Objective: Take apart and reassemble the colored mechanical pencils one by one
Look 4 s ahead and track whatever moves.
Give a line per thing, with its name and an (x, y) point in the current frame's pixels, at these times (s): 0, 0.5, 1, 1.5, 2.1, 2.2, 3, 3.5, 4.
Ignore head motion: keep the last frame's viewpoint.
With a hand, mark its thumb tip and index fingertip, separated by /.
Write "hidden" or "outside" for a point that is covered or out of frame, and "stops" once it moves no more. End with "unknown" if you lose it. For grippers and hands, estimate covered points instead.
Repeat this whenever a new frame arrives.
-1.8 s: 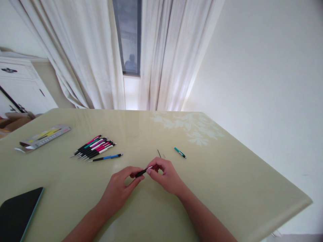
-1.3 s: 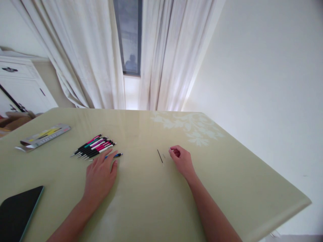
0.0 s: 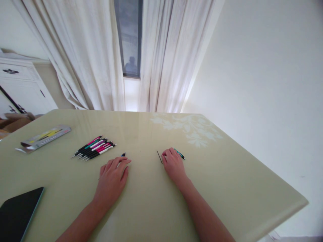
black pen grip with metal tip: (172, 157) (172, 157) (172, 157) (172, 157) (172, 157) (172, 157) (165, 156) (152, 164) (144, 173)
thin black pen refill: (159, 157) (143, 171) (142, 172) (138, 173) (141, 173) (140, 175) (140, 174) (140, 173) (135, 177)
blue pen barrel: (123, 155) (118, 160) stops
left hand: (126, 167)/(130, 161) (136, 174)/(140, 169) (137, 168)/(137, 167) (142, 171)/(142, 170) (143, 176)/(143, 174) (144, 177)/(143, 175) (139, 169)/(140, 167) (141, 172)/(144, 174) (143, 176)/(144, 171)
right hand: (163, 155)/(163, 157) (150, 173)/(147, 174) (149, 175)/(143, 172) (148, 171)/(148, 166) (146, 175)/(147, 170) (145, 177)/(146, 172) (166, 159)/(164, 157) (153, 162)/(153, 157) (146, 172)/(149, 169)

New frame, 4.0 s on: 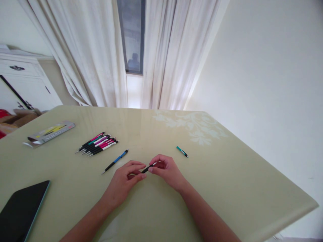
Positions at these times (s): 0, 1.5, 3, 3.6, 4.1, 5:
teal pen barrel: (182, 151) (181, 151) (153, 168) (152, 170) (154, 167) (157, 165)
black pen grip with metal tip: (146, 169) hidden (136, 170) (138, 173) (141, 167) (142, 163)
thin black pen refill: (138, 174) (141, 163) hidden hidden hidden hidden
left hand: (145, 173)/(147, 168) (142, 165)/(143, 168) (144, 172)/(143, 170) (144, 173)/(144, 172) (139, 164)/(139, 168) (139, 163)/(138, 170)
right hand: (149, 169)/(151, 166) (181, 151)/(181, 151) (150, 171)/(150, 169) (151, 168)/(147, 173) (152, 164)/(152, 173) (155, 160)/(154, 170)

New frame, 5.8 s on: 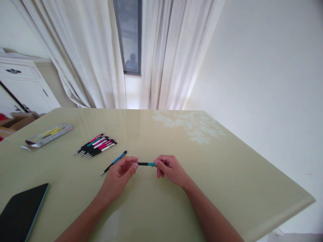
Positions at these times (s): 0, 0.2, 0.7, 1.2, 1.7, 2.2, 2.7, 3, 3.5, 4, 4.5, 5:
teal pen barrel: (156, 165) (155, 165) (155, 166) (157, 163) (157, 162) (157, 161) (156, 158) (179, 144) (181, 146) (184, 147) stops
black pen grip with metal tip: (142, 164) (142, 165) (141, 166) (144, 166) (144, 166) (144, 165) (141, 164) (173, 156) (182, 156) (190, 156) stops
blue pen barrel: (120, 157) (120, 157) (120, 157) (120, 157) (120, 157) (120, 157) (120, 157) (123, 154) (149, 173) (155, 168) stops
black pen grip with metal tip: (107, 169) (107, 169) (107, 169) (107, 169) (107, 169) (107, 169) (107, 169) (116, 169) (130, 171) (142, 172) (142, 173) (139, 171)
left hand: (137, 163)/(139, 163) (138, 164)/(139, 167) (137, 164)/(138, 166) (139, 168)/(140, 166) (139, 168)/(140, 168) (140, 167)/(142, 169) (140, 169)/(140, 167) (126, 162)/(125, 155) (142, 174)/(146, 174) (140, 174)/(144, 171) (139, 172)/(139, 180) (141, 173)/(142, 173)
right hand: (154, 161)/(155, 171) (153, 162)/(154, 171) (153, 163)/(154, 172) (155, 159)/(156, 168) (155, 158)/(156, 165) (156, 157)/(155, 162) (151, 162)/(152, 160) (175, 142)/(173, 150) (174, 150)/(175, 148) (152, 169)/(150, 175) (149, 172)/(147, 174) (149, 170)/(147, 171)

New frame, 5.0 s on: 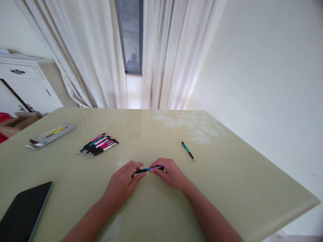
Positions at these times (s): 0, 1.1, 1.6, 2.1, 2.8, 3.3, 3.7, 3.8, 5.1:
blue pen barrel: (155, 169) (154, 169) (159, 163) (166, 153) (162, 161) (166, 158) (166, 156) (167, 156) (175, 151)
black pen grip with metal tip: (141, 171) (142, 172) (131, 166) (128, 167) (132, 173) (132, 169) (128, 171) stops
thin black pen refill: hidden hidden (141, 166) (138, 162) (147, 169) (148, 163) (153, 157) (154, 155) (155, 152)
left hand: (142, 172)/(143, 173) (143, 173)/(145, 172) (136, 164)/(138, 167) (138, 163)/(137, 164) (146, 170)/(142, 174) (139, 167)/(139, 167) (140, 166)/(140, 169) (140, 166)/(142, 168) (142, 167)/(143, 168)
right hand: (150, 170)/(149, 171) (149, 171)/(148, 172) (154, 163)/(153, 165) (167, 149)/(166, 149) (156, 163)/(155, 164) (158, 159)/(159, 162) (161, 157)/(162, 158) (161, 157)/(160, 157) (175, 152)/(174, 150)

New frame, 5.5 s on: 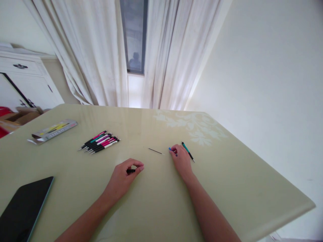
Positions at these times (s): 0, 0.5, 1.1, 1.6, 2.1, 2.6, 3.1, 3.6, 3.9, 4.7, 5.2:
black pen grip with metal tip: (131, 171) (130, 170) (123, 164) (126, 167) (131, 173) (134, 167) (142, 175) (162, 157) (164, 157) (166, 157) (167, 157)
thin black pen refill: (155, 151) (155, 151) (147, 160) (147, 160) (145, 160) (146, 159) (146, 159) (146, 159) (146, 159) (145, 173) (136, 158)
left hand: (143, 166)/(143, 168) (142, 166)/(144, 164) (134, 157)/(135, 157) (138, 160)/(139, 160) (145, 169)/(143, 169) (141, 164)/(144, 156) (144, 173)/(149, 158) (119, 154)/(117, 145) (114, 155)/(106, 147) (143, 171)/(144, 176) (135, 155)/(135, 158)
right hand: (173, 151)/(172, 152) (163, 155)/(162, 157) (159, 166)/(158, 167) (154, 167)/(154, 169) (147, 169)/(147, 171) (153, 161)/(154, 162) (142, 178)/(138, 174) (161, 159)/(161, 158) (164, 157)/(164, 158) (155, 160)/(155, 161) (149, 168)/(149, 169)

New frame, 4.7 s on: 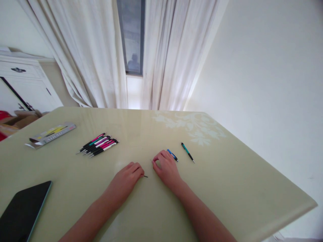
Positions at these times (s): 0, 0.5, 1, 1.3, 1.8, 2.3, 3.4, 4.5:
black pen grip with metal tip: (165, 158) (167, 158) (167, 158) (167, 158) (167, 158) (167, 158) (150, 163) (144, 165)
thin black pen refill: (143, 175) (133, 162) (134, 161) (134, 161) (135, 161) (139, 163) (131, 160) (136, 161)
left hand: (142, 173)/(143, 178) (134, 157)/(134, 159) (134, 158)/(133, 159) (134, 158)/(133, 159) (133, 158)/(132, 159) (141, 163)/(140, 164) (135, 158)/(133, 159) (138, 161)/(139, 160)
right hand: (154, 161)/(154, 162) (149, 170)/(149, 171) (149, 171)/(148, 172) (148, 172)/(149, 172) (148, 172)/(149, 172) (148, 169)/(149, 169) (151, 162)/(154, 162) (146, 168)/(150, 167)

